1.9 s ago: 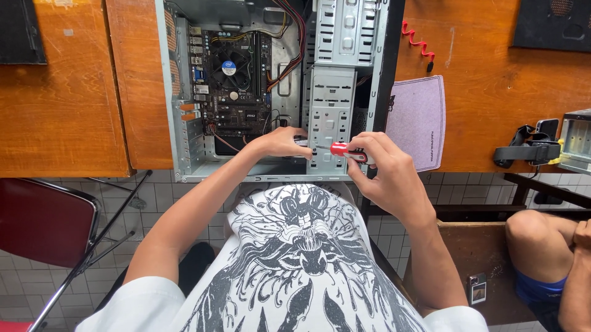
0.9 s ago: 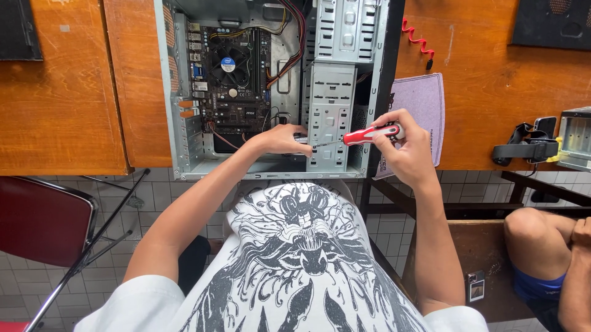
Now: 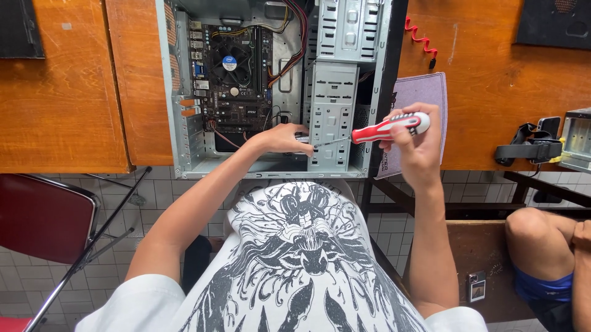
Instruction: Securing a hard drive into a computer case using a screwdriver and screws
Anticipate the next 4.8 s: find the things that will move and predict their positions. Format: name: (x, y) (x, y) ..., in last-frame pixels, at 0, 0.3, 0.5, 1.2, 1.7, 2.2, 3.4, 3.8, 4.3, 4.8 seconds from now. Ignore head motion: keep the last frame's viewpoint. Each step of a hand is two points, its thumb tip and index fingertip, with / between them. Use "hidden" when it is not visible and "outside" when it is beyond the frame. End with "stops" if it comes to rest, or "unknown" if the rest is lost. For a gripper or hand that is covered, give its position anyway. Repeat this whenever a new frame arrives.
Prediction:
red and white flag-pattern screwdriver: (373, 133) (356, 144) (354, 143) (347, 148) (339, 152) (344, 150) (345, 142) (367, 149) (327, 137) (317, 137)
left hand: (319, 155)/(311, 135) (319, 154)/(310, 134) (319, 154)/(310, 135) (323, 152)/(312, 135) (321, 153)/(311, 135) (322, 154)/(311, 135) (322, 148)/(311, 135) (321, 150)/(311, 134) (320, 154)/(312, 135) (316, 162)/(309, 147)
right hand: (393, 126)/(404, 111) (361, 145)/(377, 129) (358, 145)/(374, 131) (352, 154)/(359, 141) (342, 161)/(350, 146) (351, 166)/(356, 141) (332, 151)/(336, 140) (351, 157)/(356, 149) (320, 147)/(327, 140) (313, 149)/(321, 138)

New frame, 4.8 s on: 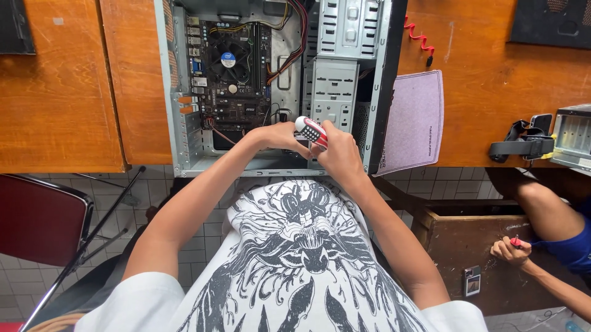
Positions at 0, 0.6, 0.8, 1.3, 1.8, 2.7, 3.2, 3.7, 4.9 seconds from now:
red and white flag-pattern screwdriver: (317, 136) (310, 141) (309, 141) (313, 146) stops
right hand: (313, 147)/(321, 136) (312, 153)/(318, 137) (312, 154)/(318, 137) (317, 156)/(323, 147) (314, 152)/(321, 141) (314, 156)/(319, 144) (314, 155)/(320, 141) (315, 155)/(319, 142) (323, 153)/(323, 143)

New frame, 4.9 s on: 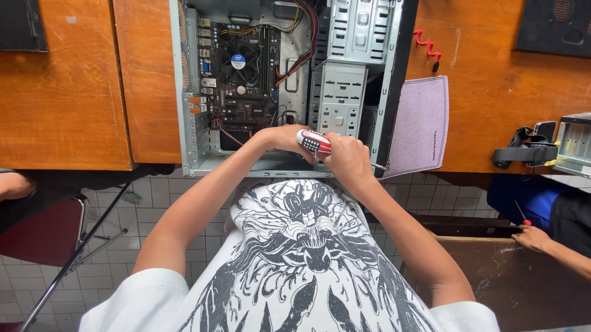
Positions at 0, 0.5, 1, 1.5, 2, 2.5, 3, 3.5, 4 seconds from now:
red and white flag-pattern screwdriver: (319, 145) (319, 143) (319, 147) (333, 137) (373, 141) (366, 140) (348, 152) (358, 153) (356, 154)
left hand: (320, 169)/(319, 145) (323, 167)/(318, 143) (322, 168)/(320, 141) (331, 153)/(318, 138) (333, 134)/(316, 134) (333, 141)/(315, 134) (331, 140)/(314, 133) stops
right hand: (329, 154)/(330, 145) (324, 155)/(328, 143) (323, 157)/(329, 147) (322, 148)/(334, 138) (358, 135)/(361, 145) (351, 133)/(352, 143) (331, 155)/(348, 140) (349, 156)/(356, 145) (356, 169)/(357, 139)

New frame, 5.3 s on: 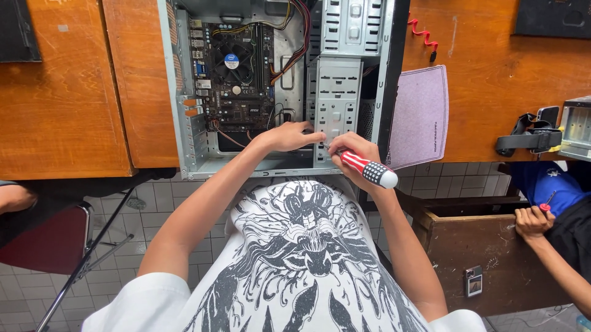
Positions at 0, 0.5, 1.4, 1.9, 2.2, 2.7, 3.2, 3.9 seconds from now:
red and white flag-pattern screwdriver: (356, 163) (356, 157) (354, 154) (368, 144) (366, 138) (363, 133) (363, 132) (349, 151)
left hand: (328, 135)/(312, 131) (329, 135)/(312, 130) (327, 134)/(310, 130) (328, 145)/(314, 132) stops
right hand: (329, 154)/(330, 153) (326, 149)/(334, 142) (324, 148)/(331, 140) (330, 144)/(339, 142) (329, 145)/(339, 142) (325, 143)/(337, 139) (324, 144)/(336, 140) (325, 148)/(330, 146)

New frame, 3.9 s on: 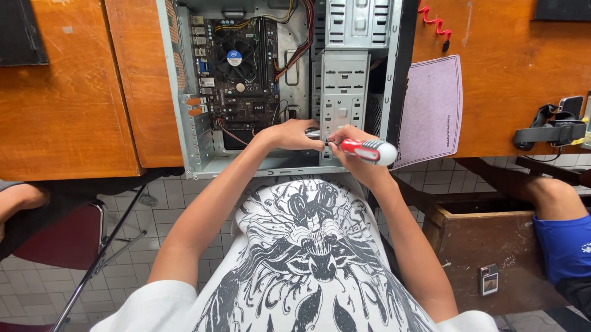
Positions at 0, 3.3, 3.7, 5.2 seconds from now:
red and white flag-pattern screwdriver: (356, 148) (362, 164) (359, 164) (350, 142)
right hand: (331, 145)/(337, 143) (335, 146)/(344, 152) (332, 148)/(340, 148) (356, 168)/(350, 141)

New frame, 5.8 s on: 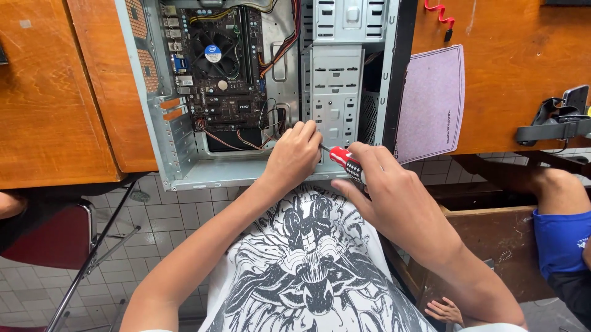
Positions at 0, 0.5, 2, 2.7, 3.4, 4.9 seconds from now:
red and white flag-pattern screwdriver: (344, 160) (399, 148) (425, 91) (414, 90) (422, 77) (422, 77)
left hand: (313, 144)/(312, 144) (307, 142)/(312, 148) (310, 145)/(320, 142) (315, 141)/(323, 145) (320, 141)/(323, 147) (313, 157)/(324, 154)
right hand: (336, 186)/(348, 149) (402, 163)/(415, 139) (422, 106)/(437, 106) (409, 106)/(417, 99) (421, 62)/(434, 44) outside

